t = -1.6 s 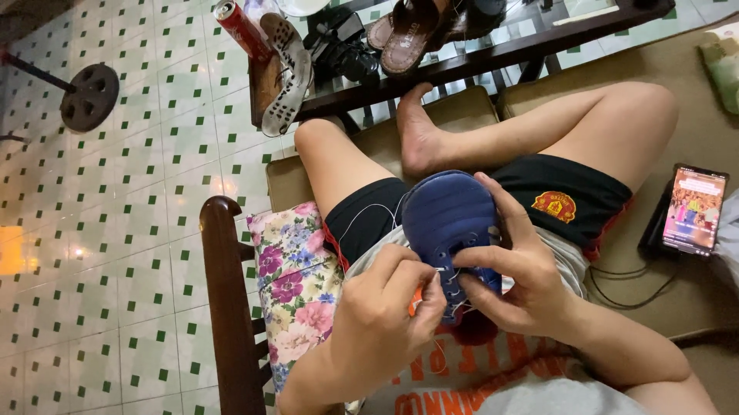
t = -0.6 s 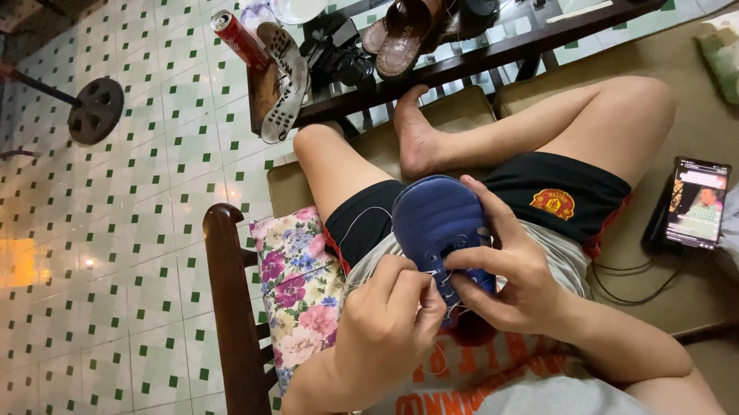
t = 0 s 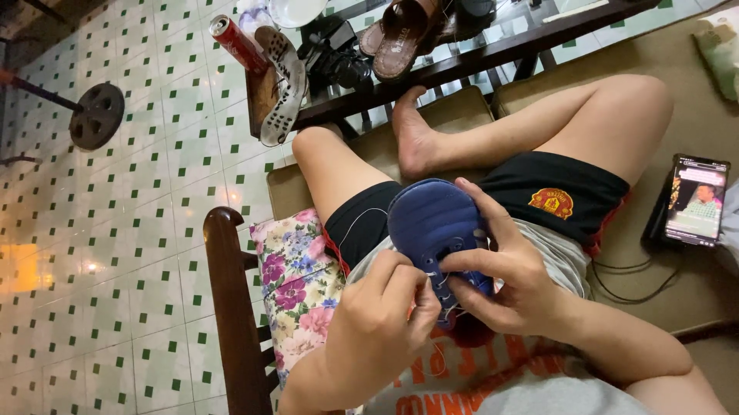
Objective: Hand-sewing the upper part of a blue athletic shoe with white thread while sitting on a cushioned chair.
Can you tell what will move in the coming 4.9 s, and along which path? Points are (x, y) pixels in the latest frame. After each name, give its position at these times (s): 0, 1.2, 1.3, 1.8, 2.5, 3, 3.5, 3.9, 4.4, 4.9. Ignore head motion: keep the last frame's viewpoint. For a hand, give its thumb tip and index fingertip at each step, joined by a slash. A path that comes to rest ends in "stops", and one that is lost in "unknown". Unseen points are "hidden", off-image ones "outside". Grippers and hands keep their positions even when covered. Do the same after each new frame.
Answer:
white thread: (435, 278) (433, 280) (433, 280) (437, 275) (449, 276) (459, 276) (464, 277) (463, 275) stops
left hand: (422, 279)/(419, 290) (422, 280)/(411, 293) (422, 279)/(412, 292) (426, 278)/(420, 282) (436, 282)/(432, 288) (459, 278)/(458, 283) (460, 276)/(459, 280) (465, 282)/(459, 280) (463, 276)/(454, 278) (461, 275)/(459, 275)
right hand: (454, 279)/(441, 270) (451, 281)/(438, 269) (451, 281)/(439, 271) (453, 278)/(441, 267) (452, 296)/(440, 264) (465, 286)/(467, 294) (466, 288)/(474, 287) (462, 290)/(478, 289) (467, 311)/(453, 257) (467, 293)/(466, 293)

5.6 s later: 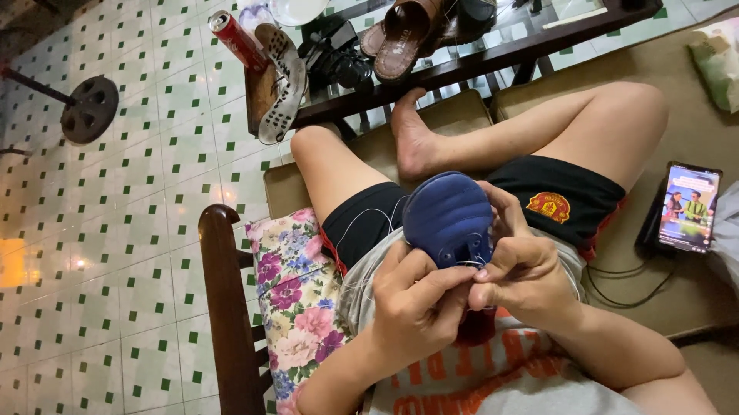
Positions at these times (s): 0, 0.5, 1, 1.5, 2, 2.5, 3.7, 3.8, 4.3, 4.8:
white thread: (473, 269) (455, 271) (445, 268) (454, 272) (460, 271) (456, 268) (467, 269) (468, 270) (473, 268) (480, 272)
left hand: (469, 273)/(475, 270) (427, 271)/(422, 277) (435, 267)/(433, 268) (447, 267)/(445, 269) (447, 269)/(445, 270) (437, 268)/(435, 270) (461, 277)/(462, 272) (464, 277)/(465, 273) (474, 279)/(474, 268) (478, 279)/(475, 274)
right hand: (478, 298)/(494, 291) (517, 248)/(476, 241) (462, 275)/(456, 249) (463, 271)/(462, 269) (460, 283)/(454, 257) (465, 279)/(462, 256) (477, 263)/(480, 277) (480, 260)/(481, 278) (485, 262)/(481, 279) (502, 267)/(494, 285)

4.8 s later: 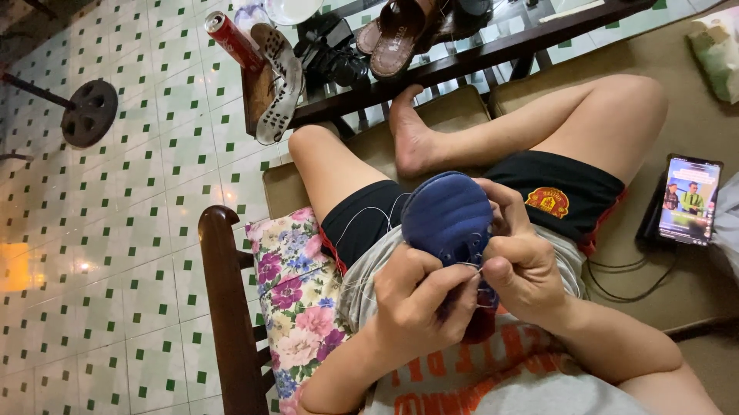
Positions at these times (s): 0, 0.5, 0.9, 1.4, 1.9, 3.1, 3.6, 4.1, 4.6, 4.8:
white thread: (475, 269) (454, 274) (451, 274) (444, 272) (445, 273) (443, 275) (452, 274) (449, 274) (446, 280) (460, 283)
left hand: (472, 275)/(469, 271) (425, 271)/(424, 275) (424, 270)/(421, 275) (422, 271)/(417, 277) (420, 274)/(419, 280) (421, 270)/(416, 282) (431, 272)/(426, 282) (437, 274)/(431, 283) (432, 281)/(429, 286) (449, 284)/(445, 287)
right hand: (496, 263)/(489, 281) (496, 262)/(470, 251) (481, 263)/(465, 253) (454, 271)/(450, 250) (454, 275)/(450, 252) (450, 279)/(450, 253) (455, 280)/(456, 253) (457, 277)/(457, 254) (460, 281)/(454, 257) (456, 296)/(452, 272)

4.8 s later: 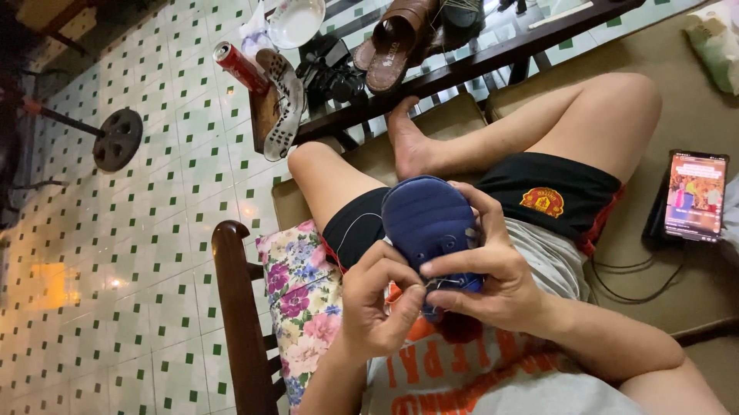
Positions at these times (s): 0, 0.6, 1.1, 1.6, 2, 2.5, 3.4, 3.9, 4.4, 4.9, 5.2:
white thread: (431, 285) (443, 277) (445, 270) (457, 280) (444, 280) (449, 273) (455, 277) (453, 270) stops
left hand: (419, 285)/(418, 289) (437, 279)/(436, 278) (439, 274)/(435, 269) (445, 274)/(444, 274) (431, 274)/(433, 279) (447, 273)/(447, 273) (448, 277)/(446, 274) (453, 282)/(450, 278) (452, 280)/(458, 274) (451, 278)/(459, 272) (470, 281)/(454, 250)
right hand: (432, 298)/(427, 275) (448, 275)/(443, 275) (458, 270)/(452, 278) (472, 248)/(477, 284) (456, 279)/(438, 259) (455, 283)/(452, 286) (471, 323)/(459, 264) (463, 301)/(462, 295) (462, 303)/(470, 290) (463, 304)/(470, 293) (485, 281)/(483, 271)

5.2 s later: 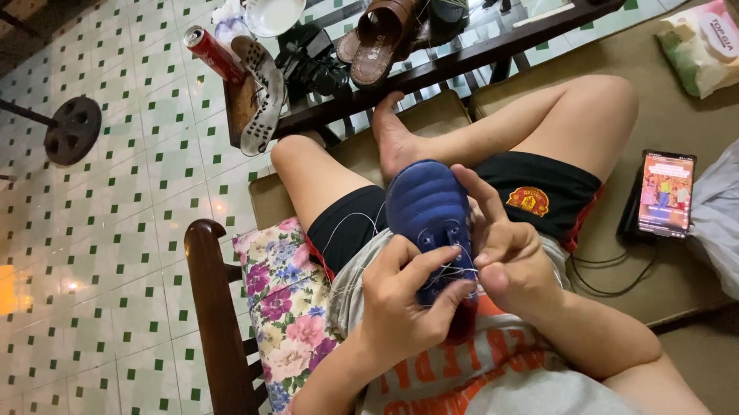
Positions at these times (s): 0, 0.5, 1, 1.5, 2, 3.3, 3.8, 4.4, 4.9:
blue athletic shoe: (434, 236) (438, 237) (435, 236) (437, 237) (436, 232) (450, 217) (443, 229) (432, 232) (433, 235)
white thread: (458, 269) (466, 260) (460, 264) (462, 262) (457, 257) (462, 248) (453, 260) (436, 261) (428, 261)
left hand: (471, 281)/(455, 249) (465, 268)/(471, 264) (470, 283)/(462, 254) (461, 271)/(461, 264) (459, 270)/(458, 260) (456, 265)/(455, 254) (444, 267)/(441, 264) (405, 263)/(403, 270) (406, 264)/(401, 273)
right hand: (491, 281)/(487, 270) (498, 279)/(488, 271) (495, 277)/(487, 270) (493, 273)/(490, 272) (474, 273)/(467, 274) (468, 276)/(482, 273) (515, 260)/(487, 265) (462, 255)/(473, 248) (444, 259)/(444, 244)

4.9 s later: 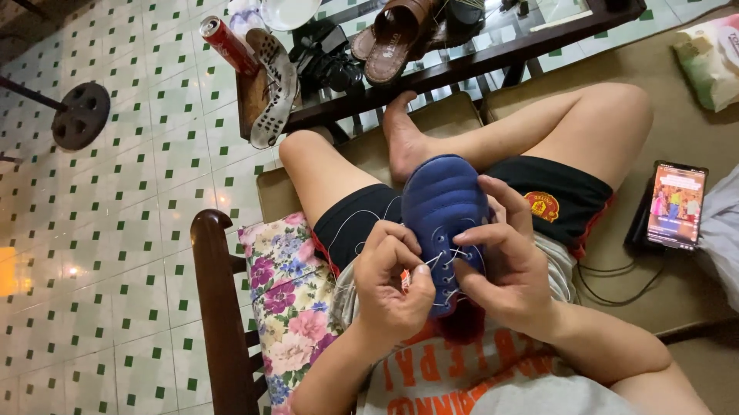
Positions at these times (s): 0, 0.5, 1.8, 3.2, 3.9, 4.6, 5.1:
left hand: (421, 265)/(416, 274) (421, 265)/(412, 273) (416, 264)/(405, 270) (421, 255)/(408, 261) (430, 260)/(418, 270) (432, 267)/(421, 277) (435, 275)/(427, 283)
right hand: (459, 262)/(461, 247) (453, 269)/(462, 250) (451, 272)/(459, 252) (448, 268)/(459, 248) (455, 270)/(451, 254) (461, 277)/(456, 264) (459, 275)/(459, 266)

